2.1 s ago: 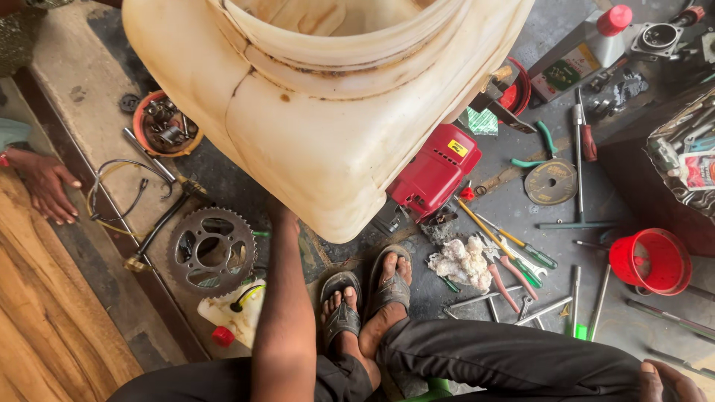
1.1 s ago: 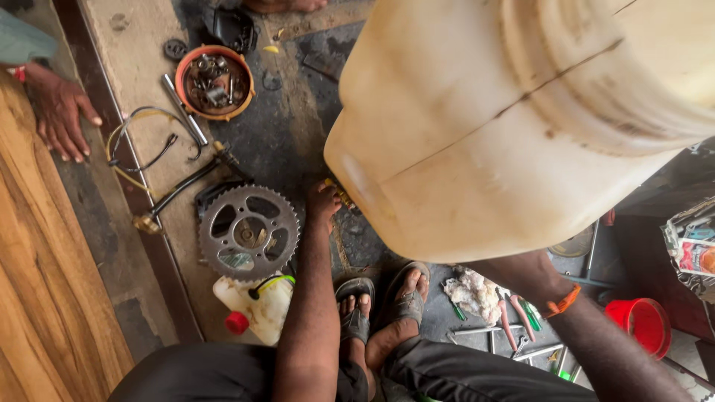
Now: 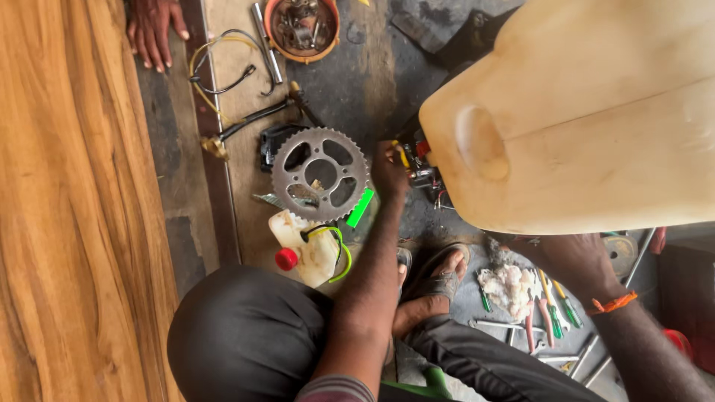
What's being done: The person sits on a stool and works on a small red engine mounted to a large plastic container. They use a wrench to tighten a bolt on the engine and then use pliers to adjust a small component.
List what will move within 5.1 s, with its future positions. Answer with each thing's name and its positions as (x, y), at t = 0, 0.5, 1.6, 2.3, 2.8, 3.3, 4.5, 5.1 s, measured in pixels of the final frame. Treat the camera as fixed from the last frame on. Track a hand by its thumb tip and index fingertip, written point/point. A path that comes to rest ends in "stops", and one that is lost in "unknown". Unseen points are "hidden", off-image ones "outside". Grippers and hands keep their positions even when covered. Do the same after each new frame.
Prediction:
large cream plastic tank with red engine: (575, 128) (595, 129) (583, 118) stops
left hand: (398, 147)/(395, 149) (387, 149)/(383, 146) (377, 138)/(376, 139) (391, 126)/(387, 126) (399, 138)/(394, 141) (379, 138)/(377, 146) (380, 136)/(378, 144) (380, 145)/(379, 142)
right hand: (500, 243)/(511, 220) (506, 248)/(516, 214) outside outside unknown

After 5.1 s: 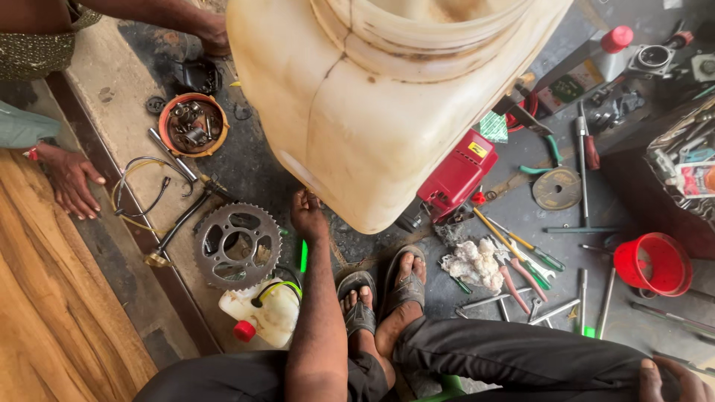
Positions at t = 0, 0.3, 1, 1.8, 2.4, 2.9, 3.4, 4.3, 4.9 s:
large cream plastic tank with red engine: (380, 106) (380, 106) (401, 128) (398, 136) (402, 124) (419, 125) (404, 124) stops
left hand: (310, 193)/(310, 190) (307, 190)/(310, 192) (323, 191)/(321, 189) (323, 179)/(327, 184) (318, 186)/(320, 186) (318, 185)/(322, 189) (321, 194)/(318, 192) (317, 187)/(319, 189) (315, 184)/(315, 186)
right hand: (646, 361)/(659, 364) (641, 354)/(655, 357) (418, 244)/(404, 207) (406, 236)/(407, 204) (416, 233)/(415, 208) (416, 234)/(414, 206) (419, 233)/(421, 218) (413, 237)/(400, 204) (414, 234)/(402, 203)

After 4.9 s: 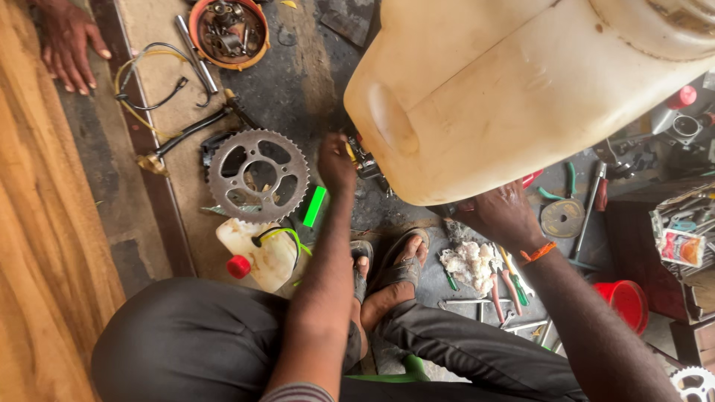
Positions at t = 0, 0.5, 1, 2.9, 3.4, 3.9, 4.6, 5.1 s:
large cream plastic tank with red engine: (508, 95) (509, 93) (515, 95) (454, 74) stops
left hand: (342, 139)/(340, 141) (333, 137)/(334, 148) (341, 143)/(341, 144) (339, 147)/(331, 138) (331, 141)/(323, 139) (378, 159)/(372, 162) (403, 145)/(403, 144) (399, 151)/(400, 147)
right hand: (454, 216)/(454, 181) (449, 215)/(455, 186) (455, 219)/(458, 186) (621, 378)/(642, 382) (607, 389)/(620, 389) (602, 397)/(613, 396) outside/(601, 399) (596, 400)/(601, 398)

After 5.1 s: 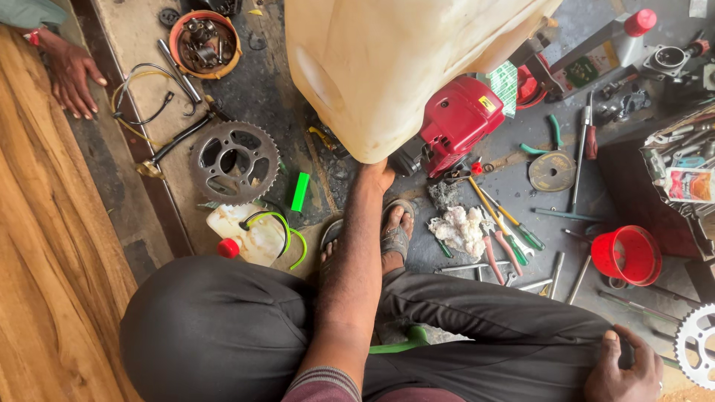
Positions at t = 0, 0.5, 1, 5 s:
left hand: (383, 137)/(386, 136) (383, 137)/(385, 134) (384, 138)/(385, 135) (318, 139)/(318, 136)

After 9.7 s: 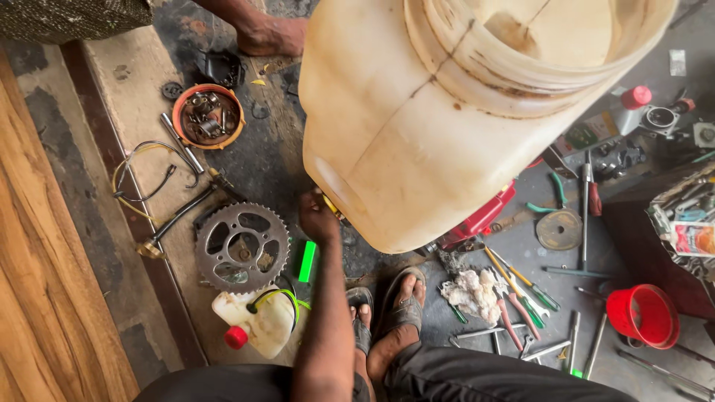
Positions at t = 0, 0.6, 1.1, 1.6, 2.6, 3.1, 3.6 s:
large cream plastic tank with red engine: (452, 123) (452, 123) (452, 123) (452, 123) (485, 92) (479, 126) (471, 150)
left hand: (323, 193)/(322, 192) (313, 186)/(312, 194) (340, 100)/(323, 95) outside (510, 188)/outside unknown

